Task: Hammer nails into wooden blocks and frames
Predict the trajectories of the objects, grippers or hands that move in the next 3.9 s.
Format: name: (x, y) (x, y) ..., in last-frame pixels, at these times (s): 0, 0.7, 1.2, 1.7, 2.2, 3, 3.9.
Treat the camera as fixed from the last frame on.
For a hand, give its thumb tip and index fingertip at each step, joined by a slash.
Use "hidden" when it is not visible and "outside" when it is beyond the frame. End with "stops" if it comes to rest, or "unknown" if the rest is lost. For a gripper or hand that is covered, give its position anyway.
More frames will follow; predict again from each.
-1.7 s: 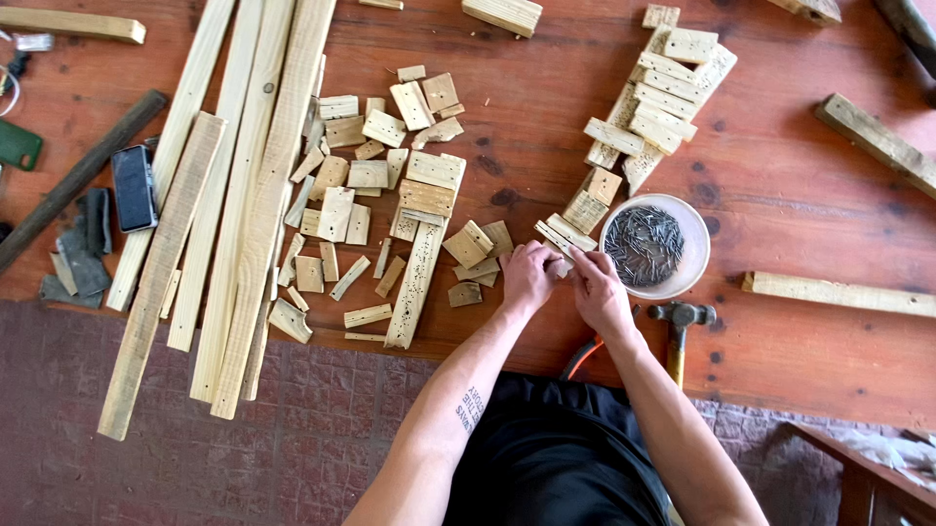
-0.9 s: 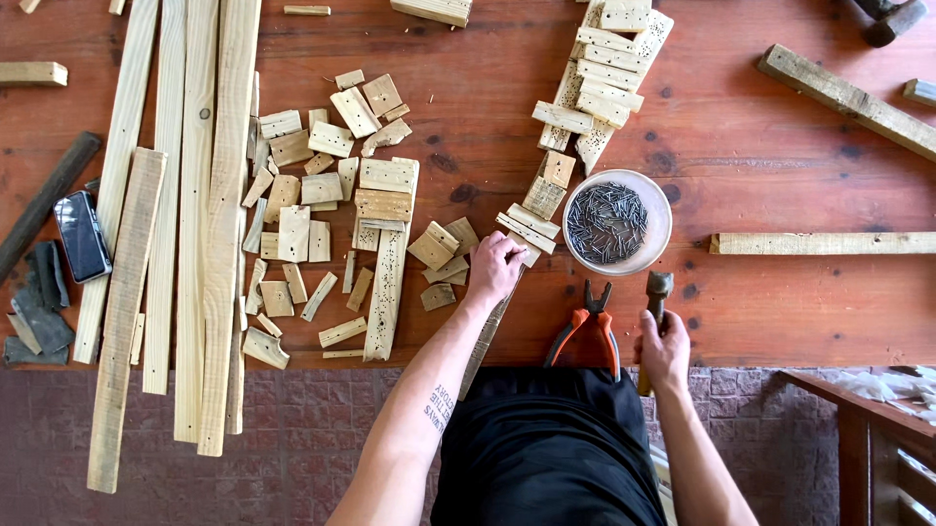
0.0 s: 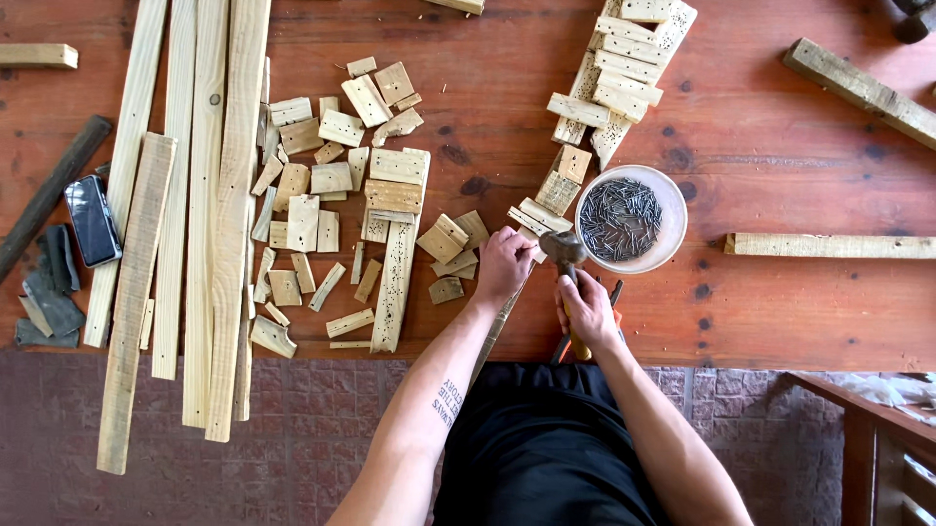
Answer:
ball-peen hammer with yellow handle: (567, 270) (561, 270) (570, 278) (581, 290) (579, 296) (683, 321) (693, 296)
left hand: (533, 248)/(532, 252) (532, 270)/(501, 235) (527, 277)/(500, 262) (530, 280)/(502, 266) (529, 277)/(501, 262) (532, 275)/(503, 261) (457, 264)/(445, 227)
right hand: (563, 277)/(557, 293) (556, 274)/(552, 296) (566, 282)/(555, 298) (580, 292)/(567, 303) (576, 298)/(564, 303) (670, 325)/(671, 334) (674, 304)/(700, 303)

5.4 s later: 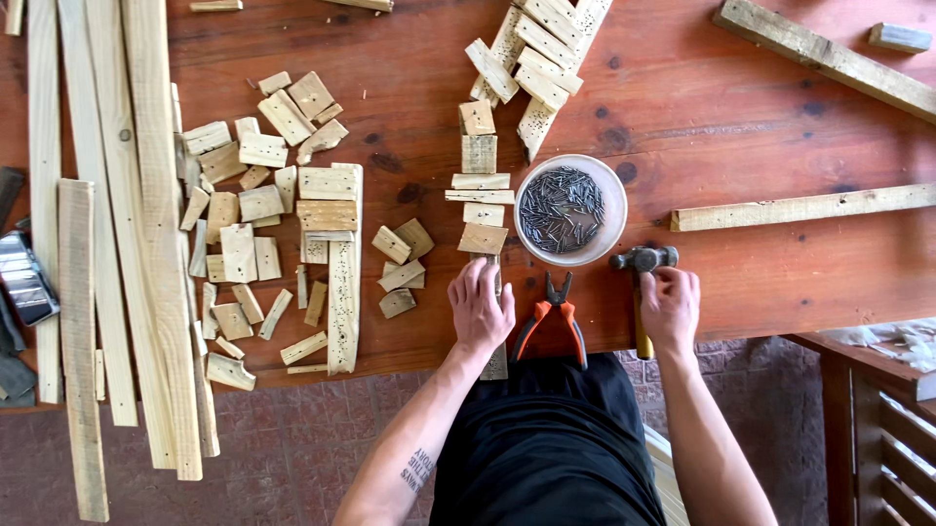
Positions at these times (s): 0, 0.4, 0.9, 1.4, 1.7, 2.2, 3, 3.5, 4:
left hand: (507, 287)/(496, 265) (505, 289)/(498, 267) (504, 288)/(497, 268) (503, 291)/(496, 270) (497, 291)/(490, 260) (469, 284)/(464, 261) (476, 268)/(477, 253) (485, 249)/(483, 245) (492, 243)/(488, 238)
right hand: (645, 276)/(659, 271) (556, 222)/(556, 215) (542, 219)/(545, 216) (560, 219)/(556, 211) (528, 234)/(526, 225) (487, 240)/(484, 236) (491, 238)/(489, 234) (484, 243)/(482, 237) (628, 266)/(633, 260)

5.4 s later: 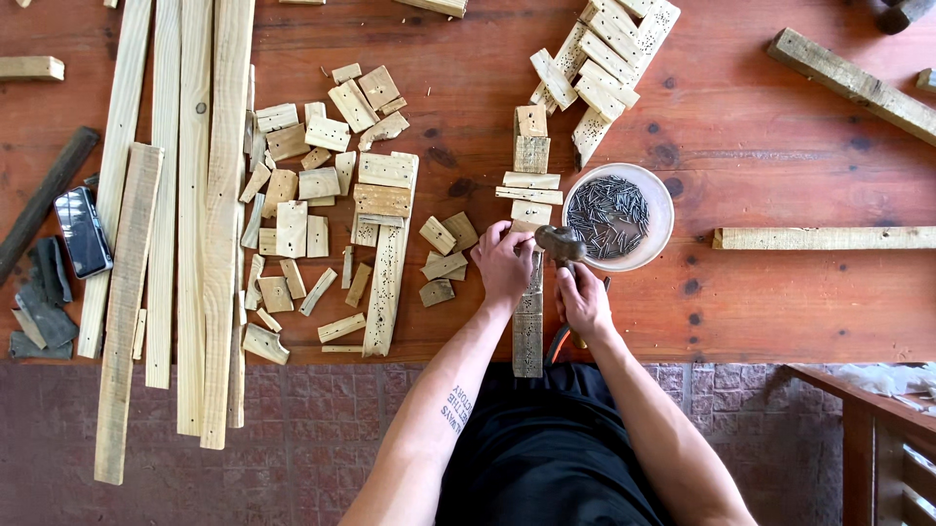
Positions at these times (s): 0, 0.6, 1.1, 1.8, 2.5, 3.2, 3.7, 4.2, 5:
ball-peen hammer with yellow handle: (566, 263) (578, 278) (548, 257) (685, 300) (678, 283) (671, 284) (673, 289) (675, 279) (675, 279)
small pale wooden block: (437, 235) (437, 235) (437, 235) (437, 235) (439, 237) (531, 260) stops
left hand: (531, 241)/(530, 238) (521, 229)/(510, 226) (524, 230)/(514, 229) (536, 233)/(510, 228) (452, 251)/(437, 220) (545, 266)/(502, 245) (538, 284)/(522, 286) (548, 298)/(536, 304) (547, 297)/(536, 304)
right hand: (560, 267)/(557, 290) (569, 280)/(562, 300) (544, 263)/(551, 280) (672, 307)/(689, 307) (662, 290)/(688, 287) (659, 289)/(688, 286) (689, 273)/(701, 274) (612, 210)/(611, 204) (582, 228)/(586, 222)

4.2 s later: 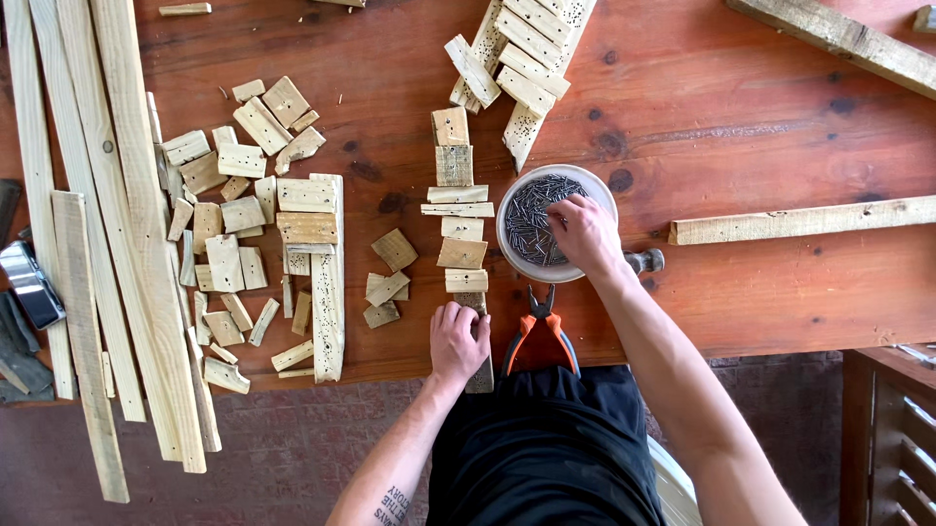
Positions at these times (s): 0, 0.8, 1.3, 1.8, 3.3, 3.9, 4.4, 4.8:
ball-peen hammer with yellow handle: (638, 269) (638, 269) (638, 269) (638, 269) (638, 269) (638, 269) (635, 275) (545, 306)
left hand: (487, 319)/(475, 327) (486, 318)/(475, 327) (485, 318)/(474, 326) (483, 323)/(474, 325) (466, 334)/(471, 302) (472, 290)/(468, 286) (470, 286)/(461, 292) (469, 287)/(461, 293)
right hand: (550, 219)/(548, 212) (524, 235)/(529, 228) (539, 227)/(535, 227) (541, 233)/(539, 233) (468, 293)/(462, 289) (483, 303)/(463, 290) (615, 293)/(640, 288) (527, 322)/(525, 339)

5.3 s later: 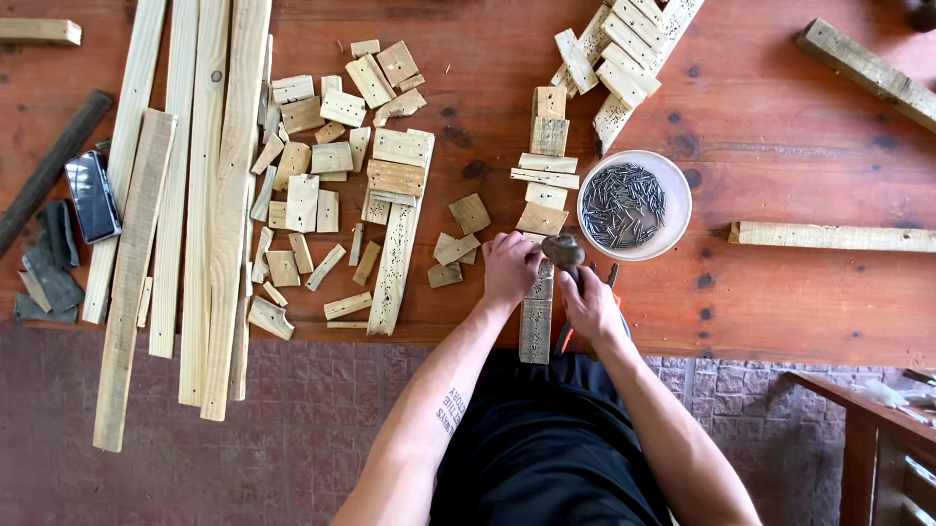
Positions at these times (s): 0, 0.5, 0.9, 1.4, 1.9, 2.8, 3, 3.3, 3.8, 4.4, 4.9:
ball-peen hammer with yellow handle: (570, 270) (578, 271) (571, 269) (570, 265) (571, 264) (696, 294) (714, 288) (710, 282) stops
small pale wooden block: (534, 244) (539, 245) (537, 242) (536, 243) (540, 247) (545, 225) stops
brown square wooden block: (469, 213) (469, 213) (469, 213) (469, 213) (469, 213) (469, 213) (469, 213) (475, 210) (514, 252) (542, 271) (545, 256)
left hand: (539, 254)/(536, 258) (535, 257)/(542, 251) (539, 259)/(540, 253) (548, 261)/(530, 231) (549, 263)/(530, 234) (514, 241)/(501, 231) (473, 234)/(462, 215) (478, 233)/(463, 199) (530, 271)/(497, 255) (548, 291)/(519, 264) (554, 279)/(519, 269)
right hand: (561, 272)/(568, 290) (573, 268)/(570, 291) (560, 274)/(568, 292) (563, 268)/(564, 291) (559, 268)/(569, 281) (690, 300)/(700, 303) (702, 295)/(718, 297) (693, 285)/(717, 288) (632, 286)/(642, 279) (564, 290)/(571, 270) (617, 275)/(623, 266)

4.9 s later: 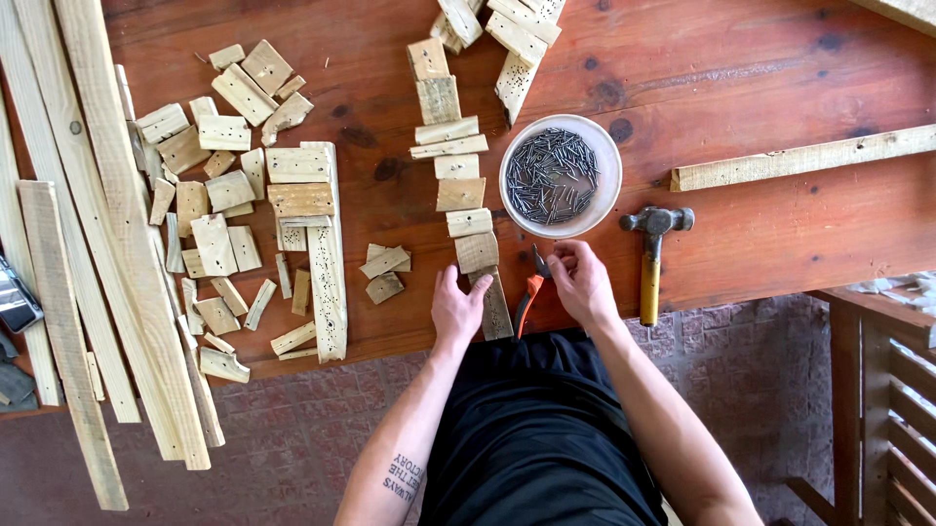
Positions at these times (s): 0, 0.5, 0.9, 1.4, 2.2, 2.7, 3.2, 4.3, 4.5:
ball-peen hammer with yellow handle: (652, 245) (652, 245) (652, 245) (652, 245) (652, 245) (652, 245) (652, 245) (657, 246) (616, 264)
brown square wooden block: (477, 251) (473, 236) (471, 236) (471, 236) (471, 236) (473, 233) stops
left hand: (490, 275)/(457, 267) (487, 262)/(454, 257) (485, 262)/(451, 247) (479, 268)/(445, 247) (454, 275)/(442, 253) (476, 252)/(472, 237) (476, 249)/(477, 241) (475, 243)/(474, 249) (476, 243)/(475, 249)
right hand: (552, 260)/(558, 248) (548, 201)/(543, 189) (541, 199)/(542, 195) (540, 203)/(542, 196) (527, 211)/(519, 194) (482, 241)/(477, 235) (485, 245)/(481, 241) (639, 259)/(641, 267) (598, 275)/(593, 285)

